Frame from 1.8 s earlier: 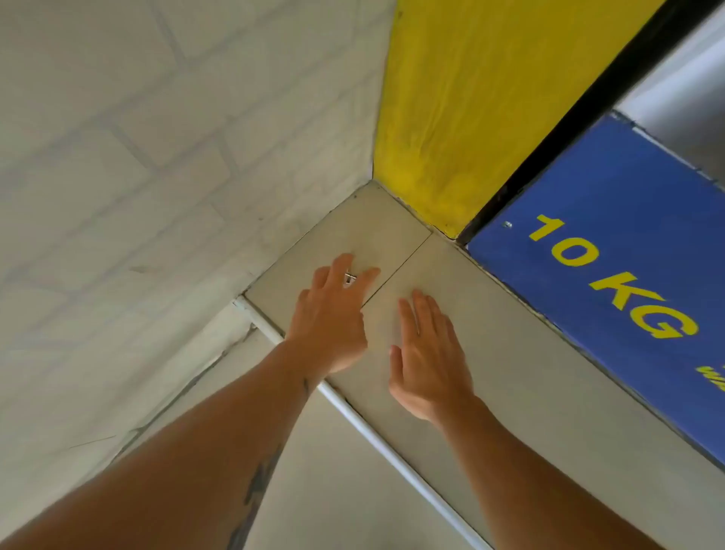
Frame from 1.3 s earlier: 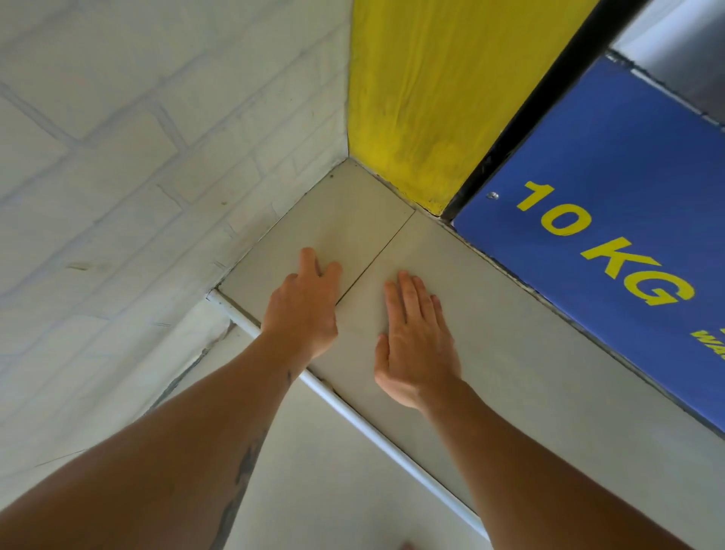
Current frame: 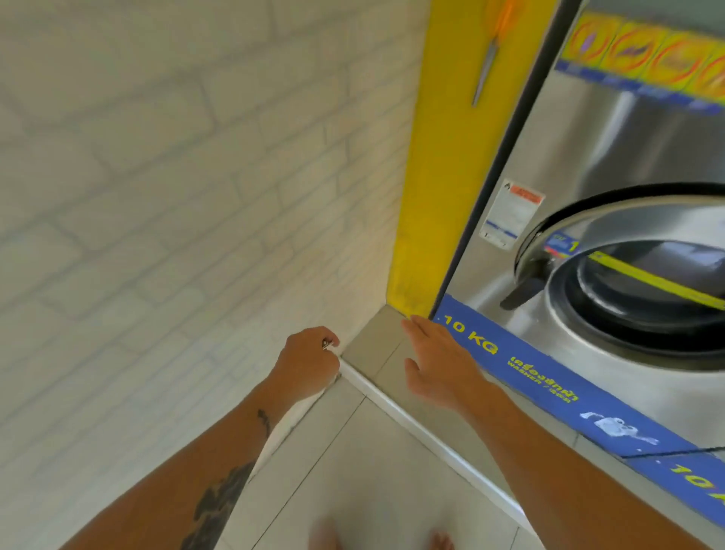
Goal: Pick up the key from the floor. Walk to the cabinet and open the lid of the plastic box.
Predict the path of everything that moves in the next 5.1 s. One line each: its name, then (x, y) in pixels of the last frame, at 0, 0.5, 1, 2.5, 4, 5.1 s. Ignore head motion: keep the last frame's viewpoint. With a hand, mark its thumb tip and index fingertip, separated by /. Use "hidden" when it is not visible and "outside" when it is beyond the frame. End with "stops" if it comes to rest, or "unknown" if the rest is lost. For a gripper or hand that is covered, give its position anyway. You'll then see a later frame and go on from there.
bunch of small metal keys: (326, 342) (211, 538) hidden hidden hidden hidden
left hand: (319, 355)/(339, 341) (284, 486)/(330, 438) unknown
right hand: (410, 353)/(407, 315) (473, 415)/(443, 352) unknown

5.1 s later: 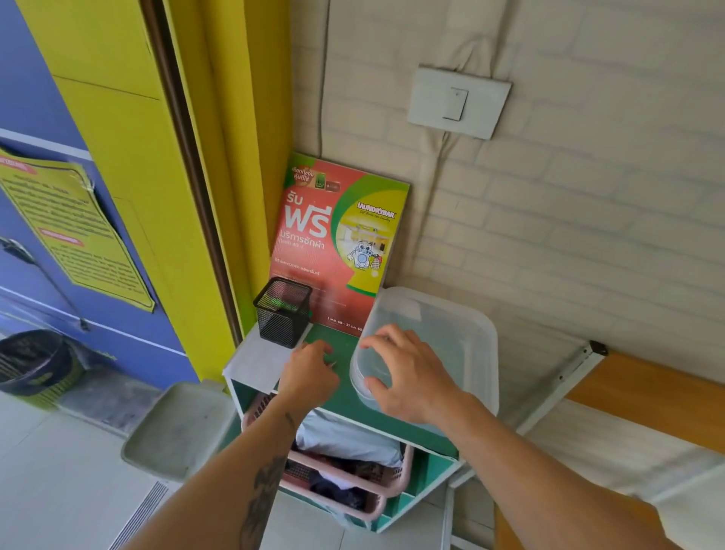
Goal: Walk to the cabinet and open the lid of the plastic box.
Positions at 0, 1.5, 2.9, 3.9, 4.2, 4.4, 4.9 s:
clear plastic lid: (431, 346) (429, 349) (437, 344) (429, 338) (445, 338) (473, 347) (606, 438)
left hand: (325, 370)/(330, 352) (350, 377)/(359, 360) (372, 323)/(381, 320) (384, 327)/(377, 314) (404, 336)/(392, 312) (436, 344)/(423, 308) (596, 446)/(569, 394)
right hand: (368, 376)/(364, 344) (364, 394)/(384, 347) (377, 374)/(386, 349) (477, 349)/(491, 328) (501, 359)/(513, 335) (538, 372)/(550, 345) (702, 484)/(701, 453)

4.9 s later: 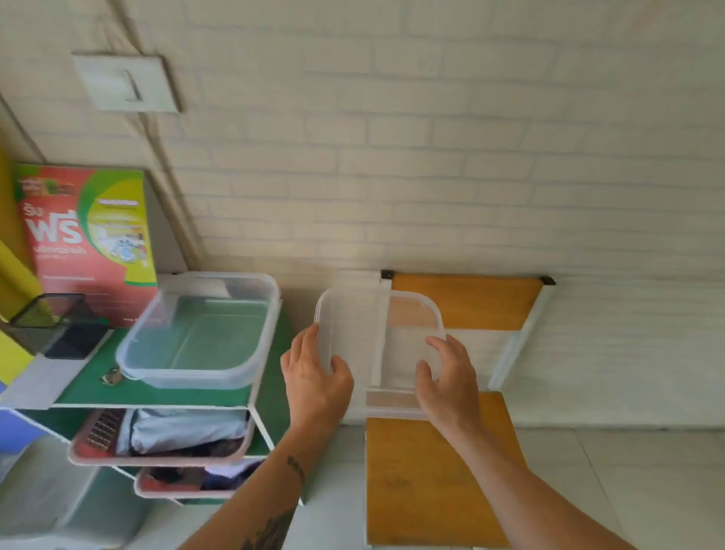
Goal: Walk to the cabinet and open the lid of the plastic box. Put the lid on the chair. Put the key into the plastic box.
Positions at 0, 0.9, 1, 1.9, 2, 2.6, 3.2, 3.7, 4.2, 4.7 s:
bunch of small metal keys: (112, 375) (112, 375) (112, 375) (112, 375) (112, 375) (112, 375) (112, 375) (138, 368) (136, 315) (163, 330)
clear plastic lid: (379, 352) (420, 451) stops
left hand: (335, 359)/(314, 323) (397, 461)/(390, 435) (395, 463)/(390, 437) (372, 373)/(385, 366) (357, 366)/(372, 357) (140, 339)/(162, 327) (126, 374)/(133, 351) (121, 383)/(139, 365) (129, 313)/(140, 303) (190, 336)/(204, 318)
right hand: (422, 361)/(428, 338) (441, 464)/(450, 443) (441, 464)/(451, 443) (430, 372)/(424, 349) (418, 358)/(412, 335) (280, 323)/(300, 298) (257, 332)/(282, 300) (269, 350)/(283, 300) (264, 352)/(281, 299) (256, 348)/(281, 299)

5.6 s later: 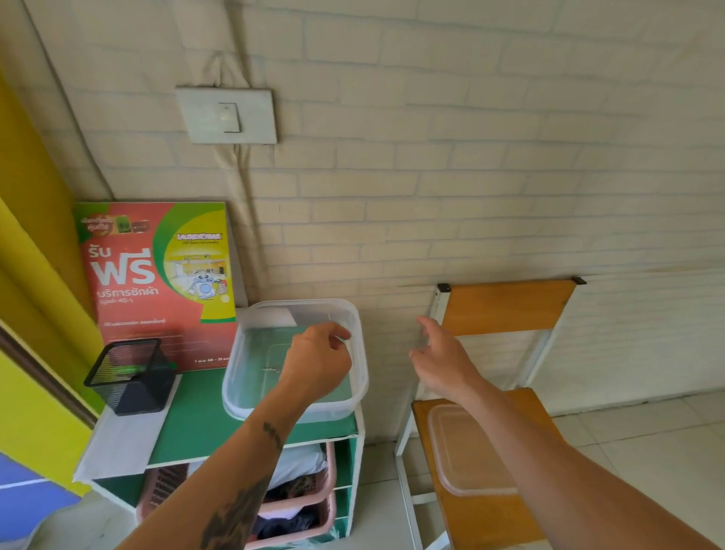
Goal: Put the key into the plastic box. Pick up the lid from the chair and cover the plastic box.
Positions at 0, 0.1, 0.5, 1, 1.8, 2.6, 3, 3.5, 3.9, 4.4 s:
clear plastic lid: (476, 449) (476, 449) (476, 449) (476, 449) (476, 447) (526, 388) (498, 354) (382, 344) (313, 345) (305, 347)
left hand: (334, 344)/(350, 336) (364, 346)/(379, 340) (473, 396)/(479, 393) (488, 451)/(475, 435) (465, 465)/(445, 451) (503, 395)/(481, 375) (481, 366)/(453, 343) (333, 355)/(313, 331) (261, 360)/(246, 335) (250, 371)/(239, 346)
right hand: (412, 349)/(419, 313) (434, 356)/(438, 320) (533, 412)/(522, 376) (549, 464)/(535, 435) (513, 465)/(512, 439) (566, 398)/(569, 378) (554, 356)/(552, 337) (424, 349)/(427, 328) (352, 353)/(362, 339) (339, 359)/(351, 345)

